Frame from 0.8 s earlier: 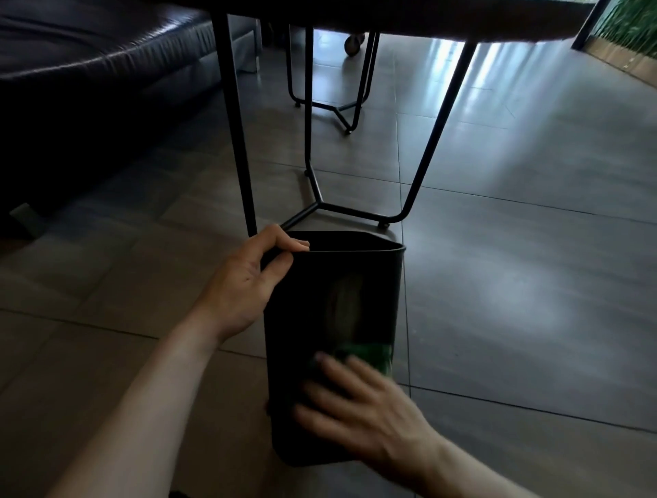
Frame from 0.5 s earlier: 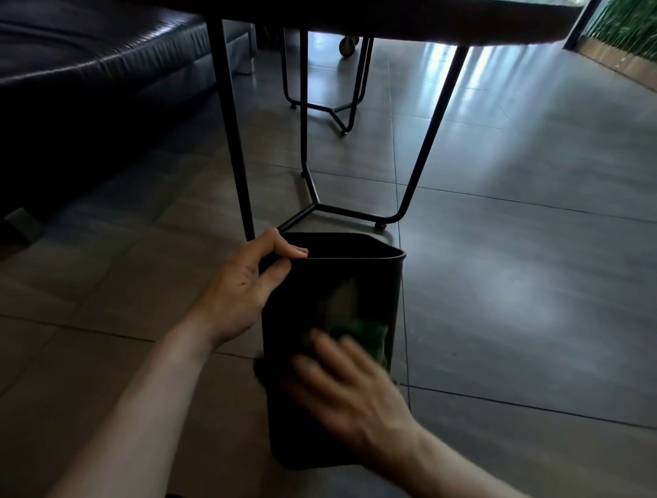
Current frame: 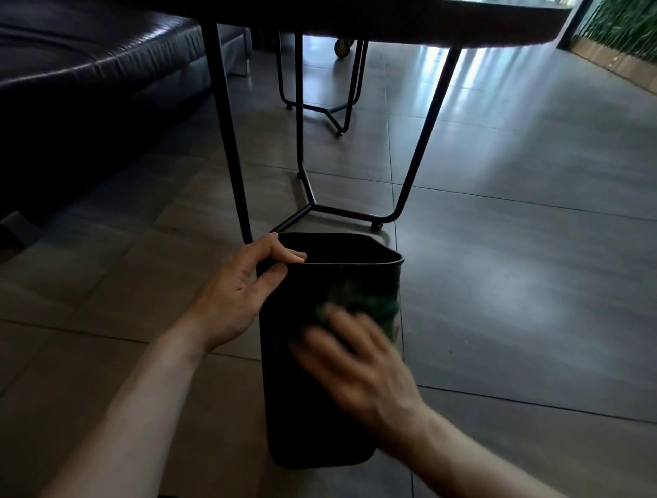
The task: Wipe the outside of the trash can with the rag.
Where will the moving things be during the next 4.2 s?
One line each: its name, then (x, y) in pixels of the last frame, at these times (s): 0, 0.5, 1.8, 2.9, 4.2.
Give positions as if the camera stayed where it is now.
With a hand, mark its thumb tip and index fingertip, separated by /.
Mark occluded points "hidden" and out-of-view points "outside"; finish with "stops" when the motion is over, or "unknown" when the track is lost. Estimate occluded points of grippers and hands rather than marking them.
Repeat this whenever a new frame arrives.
black plastic trash can: (324, 347) (328, 346) (328, 344) (331, 342) (336, 341)
green rag: (357, 314) (351, 305) (362, 285) (357, 276) (369, 392)
right hand: (318, 360)/(299, 339) (333, 335)/(321, 308) (336, 318)/(324, 288) (349, 293)/(352, 256) (334, 421)/(311, 408)

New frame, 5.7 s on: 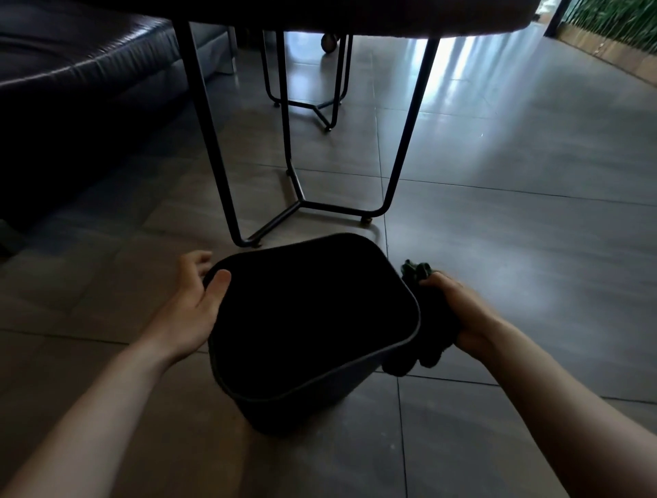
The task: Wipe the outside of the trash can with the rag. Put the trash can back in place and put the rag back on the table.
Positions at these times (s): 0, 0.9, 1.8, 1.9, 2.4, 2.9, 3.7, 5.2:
black plastic trash can: (311, 331) (357, 329) (375, 303) (375, 303) (375, 303) (375, 303) (375, 303) hidden
green rag: (423, 316) (461, 358) (521, 200) (547, 211) (481, 213) (593, 12) hidden outside
left hand: (225, 266)/(217, 254) (278, 274)/(271, 250) (556, 267)/(473, 156) (528, 271)/(555, 133) (413, 244)/(446, 211) outside unknown
right hand: (422, 283)/(416, 285) (449, 287)/(438, 292) (530, 248)/(531, 166) (539, 271)/(535, 166) (496, 230)/(510, 210) (652, 22)/(615, 4) unknown

